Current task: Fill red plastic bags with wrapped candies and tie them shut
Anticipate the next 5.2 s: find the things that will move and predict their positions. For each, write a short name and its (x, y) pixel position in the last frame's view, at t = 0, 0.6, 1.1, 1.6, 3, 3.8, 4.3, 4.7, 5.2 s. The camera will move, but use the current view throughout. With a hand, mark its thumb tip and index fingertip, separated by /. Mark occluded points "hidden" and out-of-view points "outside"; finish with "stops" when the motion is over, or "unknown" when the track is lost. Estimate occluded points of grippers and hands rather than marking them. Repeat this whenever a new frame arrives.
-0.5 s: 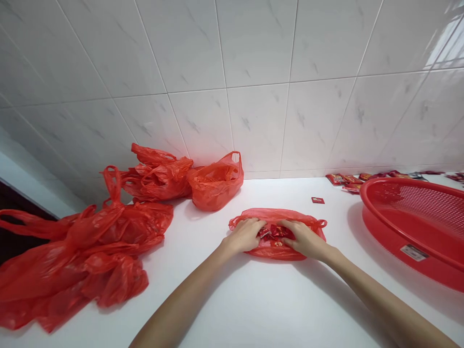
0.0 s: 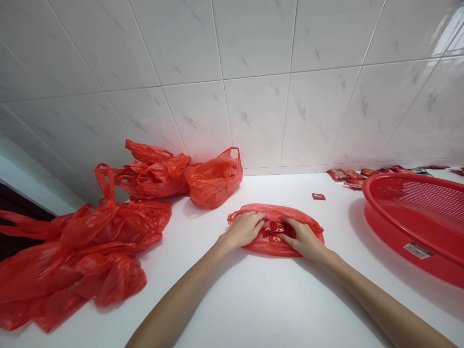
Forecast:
red and white wrapped candy: hidden (267, 223) (269, 234) (277, 220) (279, 223) (266, 225) (262, 225) stops
left hand: (263, 220)/(268, 225) (271, 211)/(266, 223) (278, 223)/(276, 227) (278, 225)/(274, 213) (281, 230)/(286, 229) (268, 232)/(275, 219) (287, 242)/(296, 241) (293, 259)/(300, 243) (335, 321)/(332, 279)
right hand: (280, 233)/(275, 220) (280, 230)/(276, 223) (278, 225)/(275, 226) (285, 218)/(287, 230) (286, 222)/(287, 233) (284, 219)/(286, 225) (292, 246)/(280, 228) (276, 273)/(263, 269) (269, 278)/(251, 264)

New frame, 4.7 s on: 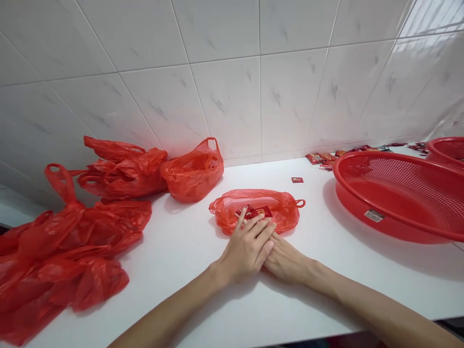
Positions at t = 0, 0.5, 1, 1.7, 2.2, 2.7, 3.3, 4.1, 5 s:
red plastic bag: (256, 213) (256, 213) (256, 213) (253, 214) (257, 214) (251, 209) (242, 206) (178, 226) (177, 208)
left hand: (268, 238)/(275, 223) (303, 283)/(303, 250) (240, 211)/(246, 207) (225, 223)/(225, 211) (228, 230)/(229, 213) (211, 206)/(217, 199) (194, 176)/(198, 165) (151, 147)/(155, 140) (90, 140)/(91, 133)
right hand: (256, 253)/(245, 251) (250, 259)/(232, 248) (261, 242)/(247, 229) (267, 228)/(268, 203) (279, 211)/(280, 197) (284, 193)/(278, 176) (275, 168)/(285, 157) (235, 187)/(240, 176) (214, 124)/(218, 131)

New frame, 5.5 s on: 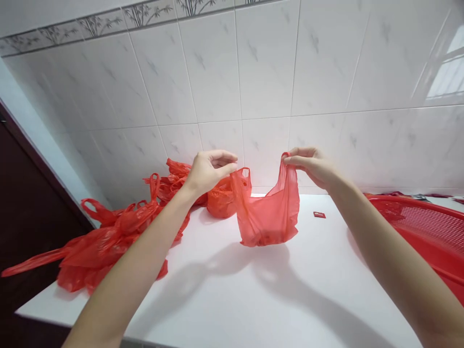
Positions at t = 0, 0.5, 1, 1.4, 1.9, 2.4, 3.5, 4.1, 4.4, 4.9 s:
red plastic bag: (268, 217) (279, 233) (267, 225) (274, 223) (275, 224) (277, 222) (268, 235) (264, 236) (262, 237) (265, 232)
left hand: (240, 166)/(238, 161) (288, 170)/(284, 171) (273, 163)/(270, 159) (250, 176)/(247, 163) (248, 200)/(246, 194) (244, 177)/(243, 179) (273, 205)/(254, 213) (268, 196)/(264, 208) (268, 194)/(263, 206) (260, 199)/(256, 200)
right hand: (282, 160)/(287, 163) (282, 175)/(281, 176) (281, 188)/(272, 191) (289, 178)/(282, 186) (296, 178)/(290, 185) (292, 179)/(293, 197) (275, 209)/(268, 206) (272, 207)/(267, 200) (267, 206)/(265, 207) (282, 206)/(287, 214)

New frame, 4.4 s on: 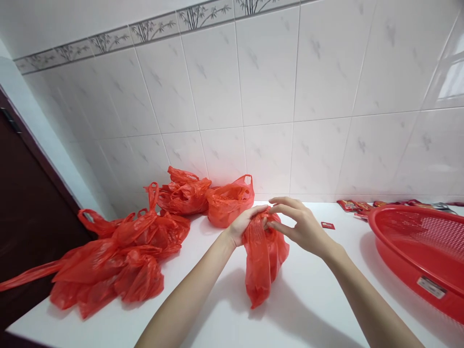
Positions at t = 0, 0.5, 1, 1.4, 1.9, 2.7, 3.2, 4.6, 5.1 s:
red plastic bag: (265, 256) (268, 249) (257, 235) (278, 243) (282, 249) (281, 254) (265, 262) (278, 265) (270, 267)
left hand: (270, 206)/(265, 219) (262, 212)/(259, 212) (252, 209)/(248, 207) (278, 211)/(279, 198) (279, 206)/(279, 195) (274, 206)/(272, 198) (265, 199)/(263, 187) (269, 204)/(267, 199) (254, 197)/(253, 191)
right hand: (270, 220)/(267, 221) (286, 222)/(291, 231) (297, 219)/(299, 224) (279, 218)/(272, 205) (267, 223)/(269, 204) (270, 225)/(266, 230) (254, 245)/(254, 233) (263, 227)/(268, 228) (256, 243)/(264, 237)

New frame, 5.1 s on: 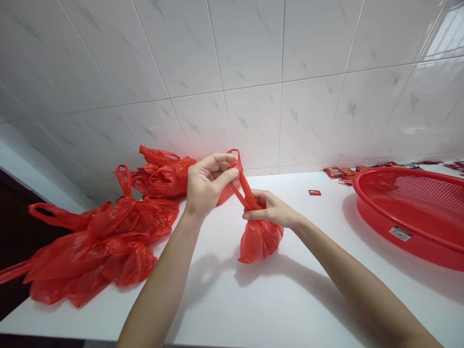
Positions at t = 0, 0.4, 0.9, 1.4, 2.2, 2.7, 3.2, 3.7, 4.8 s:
red plastic bag: (260, 238) (252, 233) (260, 229) (256, 234) (228, 222) (185, 218) (147, 213) (114, 210) (114, 210)
left hand: (238, 170)/(238, 163) (240, 173)/(241, 169) (249, 179)/(241, 162) (252, 177)/(251, 182) (202, 183)/(206, 199) unknown
right hand: (245, 217)/(254, 210) (240, 216)/(251, 213) (252, 194)/(257, 197) (247, 215)/(254, 212) (271, 241)/(265, 223) (288, 238)/(287, 240) (286, 249)/(286, 253) stops

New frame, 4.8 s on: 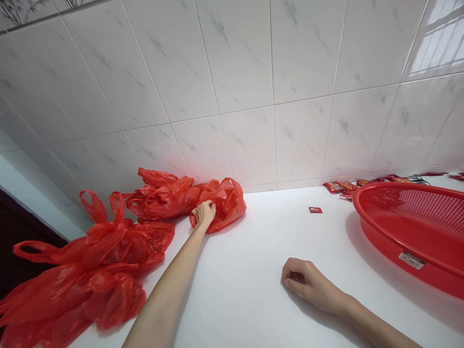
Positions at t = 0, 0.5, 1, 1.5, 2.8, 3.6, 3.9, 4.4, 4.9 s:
red plastic bag: hidden hidden (210, 183) (283, 234) (282, 233) (277, 235) (274, 236) (272, 237) (270, 213)
rounded red plastic bag: (221, 205) (234, 206) (239, 208) (230, 201) stops
left hand: (212, 204)/(215, 204) (220, 185)/(223, 182) (193, 178)/(198, 176) (265, 215)/(260, 228) (243, 221)/(243, 225) (241, 219)/(242, 222) (242, 220)/(244, 223) (248, 223)/(248, 227) (230, 208)/(231, 206)
right hand: (289, 282)/(286, 288) (289, 282)/(286, 287) (290, 282)/(286, 288) (290, 255)/(283, 245) (319, 229)/(312, 233) (311, 248)/(306, 234) (311, 235)/(318, 236) (301, 248)/(310, 253) (316, 234)/(320, 239)

